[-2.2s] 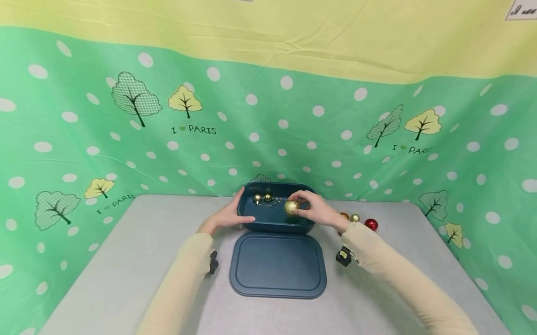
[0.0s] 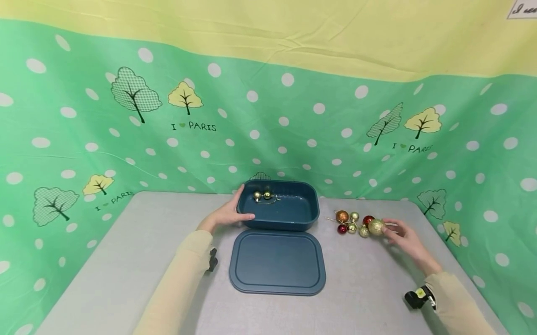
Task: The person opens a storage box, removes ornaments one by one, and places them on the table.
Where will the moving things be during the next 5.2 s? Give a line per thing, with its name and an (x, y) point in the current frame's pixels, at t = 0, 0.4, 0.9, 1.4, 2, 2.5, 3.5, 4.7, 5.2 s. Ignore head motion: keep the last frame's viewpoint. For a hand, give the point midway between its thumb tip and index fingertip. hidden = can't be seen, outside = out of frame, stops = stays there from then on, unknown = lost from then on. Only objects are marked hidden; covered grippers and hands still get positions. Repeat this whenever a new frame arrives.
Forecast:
right hand: (383, 226) (383, 231) (390, 226) (372, 216) (336, 215) (312, 205) (283, 199) (268, 194) (264, 194)

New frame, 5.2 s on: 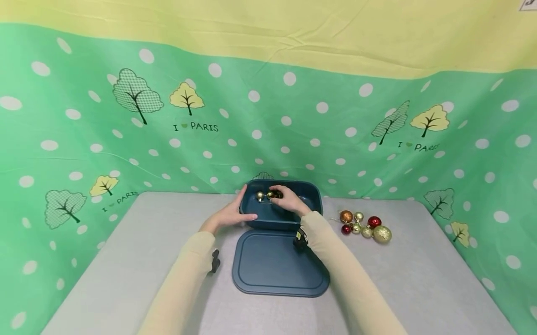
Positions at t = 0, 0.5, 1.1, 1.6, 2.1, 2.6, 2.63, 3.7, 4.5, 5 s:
small shiny gold ball ornament: (270, 195) (271, 199) (270, 203) (269, 200) (276, 202) (290, 209) (291, 209) (340, 216) (362, 223) (356, 230)
right hand: (267, 194) (265, 200) (266, 203) (264, 201) (273, 203) (286, 208) (287, 208) (338, 218) (360, 225) (354, 231)

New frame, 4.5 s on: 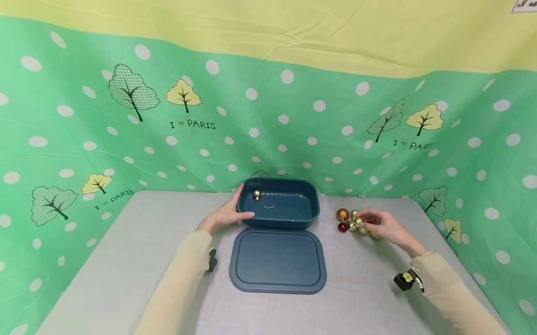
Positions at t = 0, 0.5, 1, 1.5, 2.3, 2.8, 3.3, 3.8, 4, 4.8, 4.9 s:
small shiny gold ball ornament: (358, 221) (353, 227) (349, 231) (347, 234) hidden hidden hidden hidden (348, 235) stops
right hand: (357, 222) (351, 229) (347, 233) (349, 230) (325, 221) (307, 213) (286, 204) (278, 197) (273, 197) (255, 191) (254, 191)

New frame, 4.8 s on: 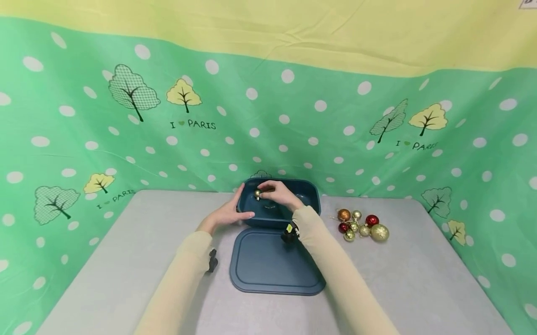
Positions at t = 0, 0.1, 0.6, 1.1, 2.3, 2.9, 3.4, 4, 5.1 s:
small pale gold ball ornament: (258, 194) (258, 194) (258, 193) (254, 204) (260, 202) (276, 201) (291, 208) (322, 213) (384, 220)
right hand: (256, 191) (254, 191) (253, 192) (249, 204) (255, 204) (273, 203) (288, 211) (319, 215) (385, 221)

